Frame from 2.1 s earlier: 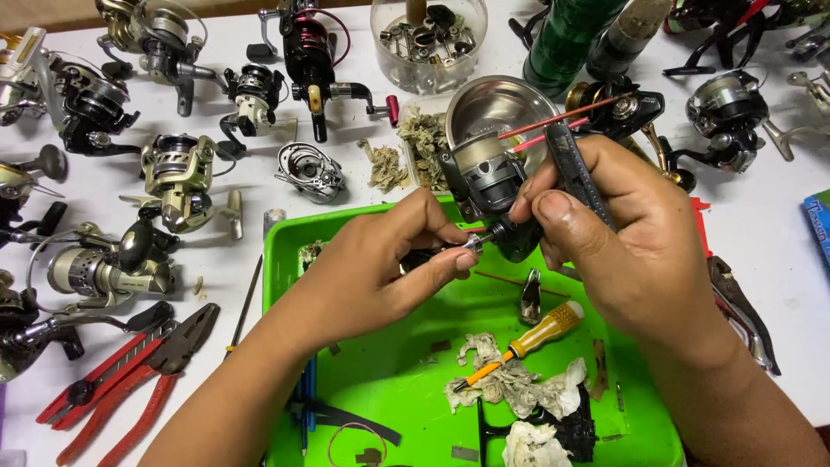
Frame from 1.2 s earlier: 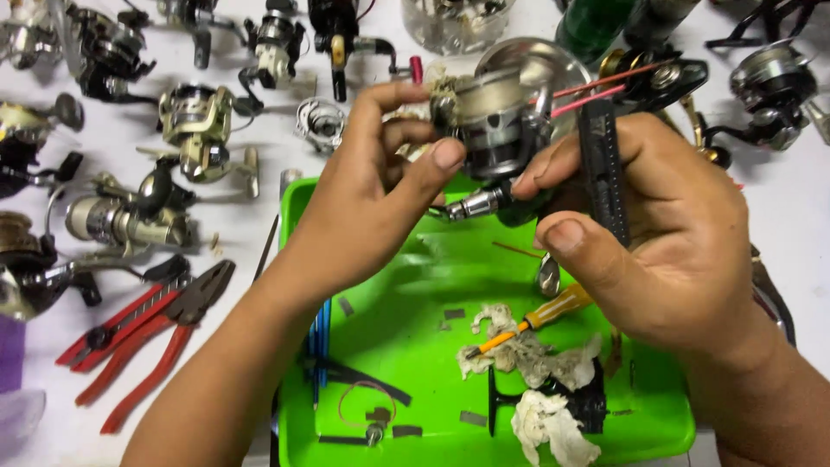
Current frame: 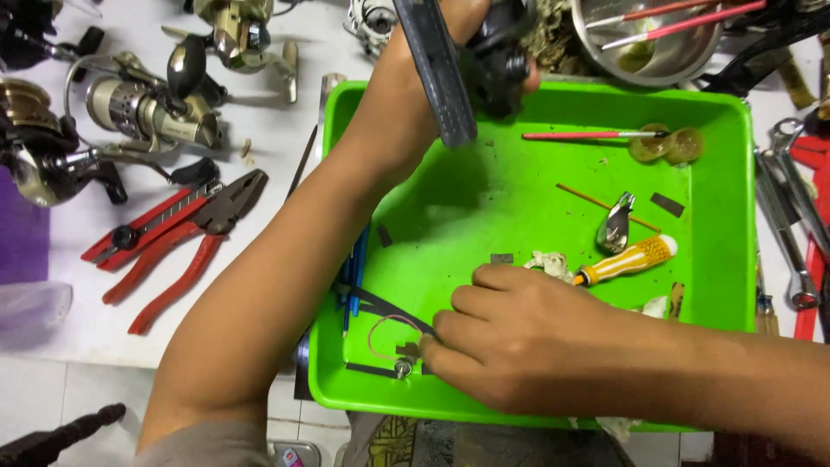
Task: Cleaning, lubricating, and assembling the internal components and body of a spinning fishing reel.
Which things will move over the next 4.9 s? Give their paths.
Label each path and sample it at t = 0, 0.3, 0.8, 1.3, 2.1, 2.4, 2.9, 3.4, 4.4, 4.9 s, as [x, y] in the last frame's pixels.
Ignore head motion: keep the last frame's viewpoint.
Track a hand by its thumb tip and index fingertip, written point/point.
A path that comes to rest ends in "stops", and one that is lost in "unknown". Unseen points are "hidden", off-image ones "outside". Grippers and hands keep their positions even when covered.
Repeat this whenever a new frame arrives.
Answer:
grey and black spinning reel: [480, 52] [531, 88] [626, 136] [694, 136] [639, 194] [631, 202] [617, 208] [609, 203] [497, 270] [450, 316]
reel crank handle with chrome collar: [513, 139] [499, 144] [562, 183] [519, 146] [509, 149] [512, 149] [528, 183] [496, 157] [435, 75] [462, 71]
left hand: [498, 17]/[519, 28] [537, 46]/[527, 34] [578, 205]/[570, 133] [506, 156]/[505, 144] [500, 163]/[481, 149] [509, 170]/[486, 154] [530, 213]/[506, 191] [518, 178]/[512, 143] [418, 75]/[441, 61] [456, 83]/[455, 69]
right hand: [427, 351]/[439, 346] [547, 253]/[645, 65] [623, 142]/[676, 118] [730, 112]/[786, 117] [687, 175]/[744, 177] [675, 190]/[729, 193] [654, 204]/[706, 203] [692, 188]/[714, 175] [522, 283]/[535, 273] [499, 386]/[480, 321]

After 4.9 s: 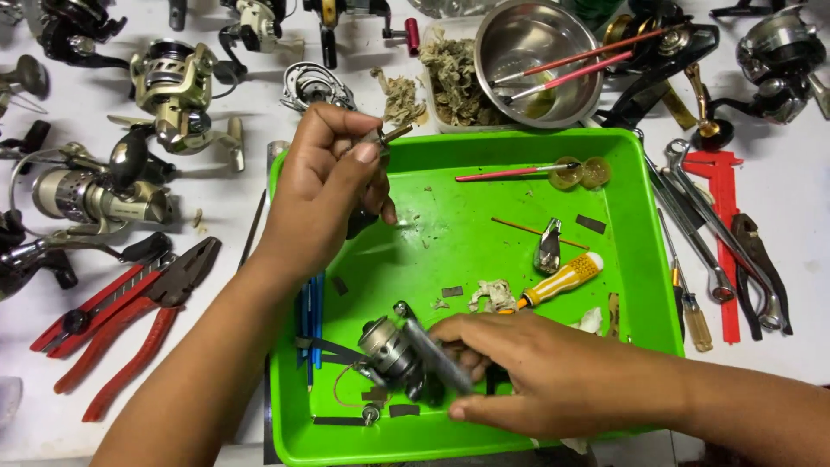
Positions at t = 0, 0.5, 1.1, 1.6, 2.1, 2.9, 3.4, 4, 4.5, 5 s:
grey and black spinning reel: [402, 357] [388, 370] stops
reel crank handle with chrome collar: [376, 140] [476, 104] [458, 141] [451, 139] [474, 162] [491, 160] [497, 165] [503, 160] [507, 162] [510, 164]
crumpled greasy tissue: [587, 323] [587, 323] [574, 322] [603, 332] [512, 170] [517, 167] [516, 180] [536, 151] [519, 206] [536, 196]
left hand: [371, 151]/[371, 138] [475, 111]/[477, 102] [465, 148]/[469, 140] [448, 138]/[456, 131] [470, 166]/[480, 153] [486, 179]/[490, 141] [483, 186]/[473, 173] [485, 173]/[480, 180] [486, 177]/[490, 149] [495, 180]/[492, 162]
right hand: [454, 419]/[431, 357] [607, 342]/[581, 311] [638, 334]/[582, 335] [649, 304]/[646, 277] [511, 180]/[535, 164] [532, 160]/[531, 148] [532, 167]/[532, 156] [546, 167]/[548, 157] [542, 174]/[544, 163] [550, 173]/[544, 162]

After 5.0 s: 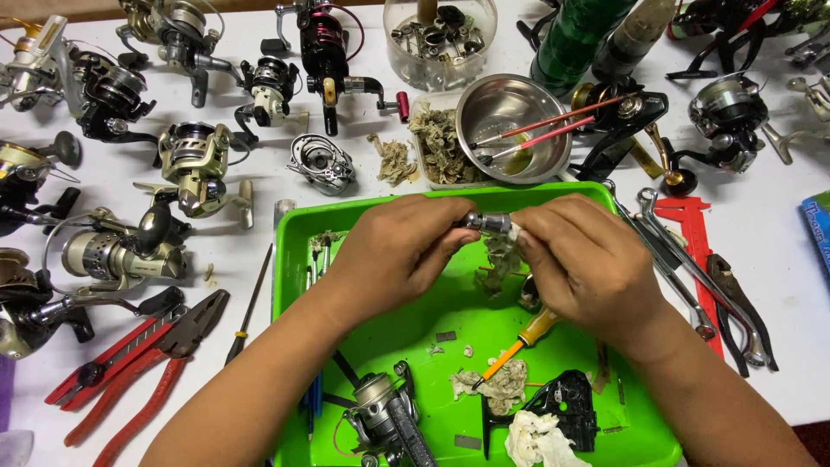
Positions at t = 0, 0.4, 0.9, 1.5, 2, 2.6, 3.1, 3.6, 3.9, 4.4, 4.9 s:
reel crank handle with chrome collar: [485, 223] [462, 205] [477, 246] [461, 251] [475, 246] [480, 237] [481, 248] [488, 241] [496, 246] [493, 241] [488, 242]
crumpled greasy tissue: [503, 254] [528, 216] [521, 219] [517, 231] [507, 244] [520, 253] [526, 267] [531, 252] [531, 272] [526, 268] [524, 255]
left hand: [472, 237]/[469, 221] [449, 217]/[452, 202] [476, 263]/[472, 236] [475, 271]/[473, 245] [468, 259]/[473, 244] [478, 258]/[475, 240] [474, 267]/[473, 268] [483, 255]/[463, 252] [462, 243]/[477, 237] [466, 218]/[472, 223] [486, 261]/[492, 261]
right hand: [518, 231]/[514, 221] [549, 208]/[548, 197] [543, 214]/[539, 205] [544, 228]/[531, 223] [509, 247]/[524, 225] [497, 244]/[496, 238] [487, 258]/[493, 250] [501, 245]/[509, 240] [506, 255]/[513, 239] [510, 250]/[515, 231] [497, 260]/[507, 246]

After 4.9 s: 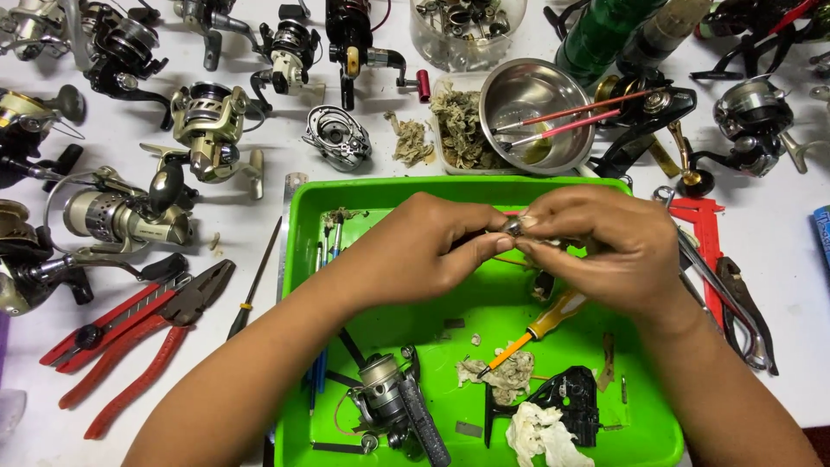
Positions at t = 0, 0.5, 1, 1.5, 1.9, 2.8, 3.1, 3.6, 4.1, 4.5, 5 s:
reel crank handle with chrome collar: [511, 227] [513, 221] [504, 215] [500, 212] [504, 214] [506, 226] [505, 234] [504, 241] [498, 249] stops
crumpled greasy tissue: [547, 243] [558, 240] [531, 252] [538, 238] [549, 226] [552, 234] [548, 241] [548, 249] [540, 230] [517, 227] [513, 245]
left hand: [509, 246]/[512, 247] [512, 241]/[497, 241] [498, 235]/[495, 213] [496, 233]/[484, 208] [487, 230]/[488, 208] [496, 239]/[502, 212] [492, 247]/[500, 223] [480, 252]/[480, 228] [476, 258]/[471, 232] [486, 263]/[478, 235] [486, 266]/[480, 238]
right hand: [518, 247]/[530, 233] [519, 232]/[533, 222] [536, 209]/[523, 196] [547, 196]/[534, 185] [509, 235]/[511, 208] [507, 242]/[520, 212] [505, 247]/[517, 222] [504, 252]/[512, 232] [537, 219]/[527, 202] [513, 247]/[507, 238] [519, 246]/[511, 232]

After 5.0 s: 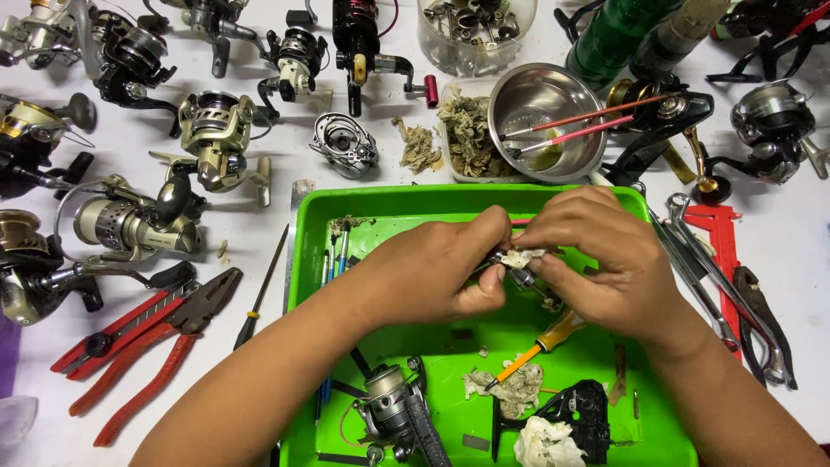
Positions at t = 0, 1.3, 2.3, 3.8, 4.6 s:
reel crank handle with chrome collar: [508, 266] [514, 266] [514, 255] [522, 236] [517, 230]
left hand: [494, 277]/[488, 249] [494, 279]/[485, 250] [505, 264]/[507, 225] [513, 243]/[511, 262] [506, 232]/[508, 264]
right hand: [528, 259]/[520, 244] [528, 259]/[520, 249] [515, 276]/[527, 238] [530, 246]/[534, 238] [518, 245]/[523, 235]

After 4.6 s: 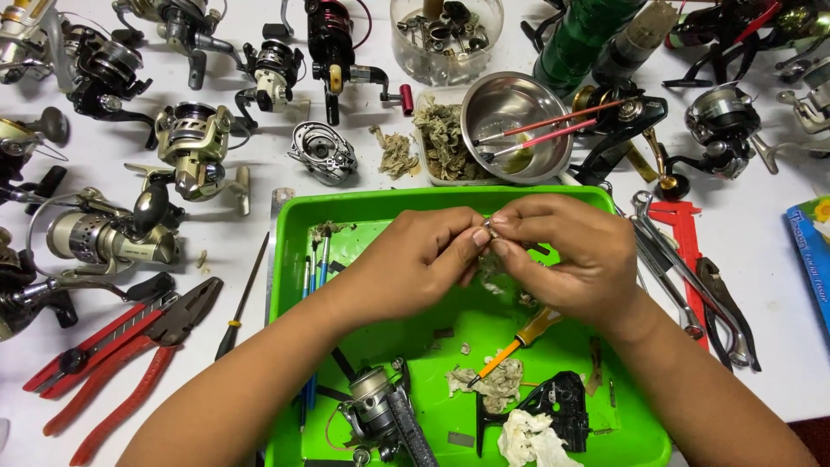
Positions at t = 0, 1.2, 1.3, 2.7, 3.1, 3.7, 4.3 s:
crumpled greasy tissue: [492, 266] [491, 260] [507, 275] [513, 281] [487, 258] [495, 252] [506, 260]
left hand: [479, 229]/[482, 260] [481, 239]/[490, 251] [485, 239]/[490, 255] [488, 230]/[479, 223] [479, 236]/[482, 252] [481, 239]/[478, 264] [486, 238]/[483, 241]
right hand: [491, 241]/[495, 232] [500, 238]/[502, 234] [498, 242]/[504, 235] [516, 235]/[509, 226] [498, 246]/[506, 242] [503, 243]/[510, 247] [508, 239]/[514, 237]

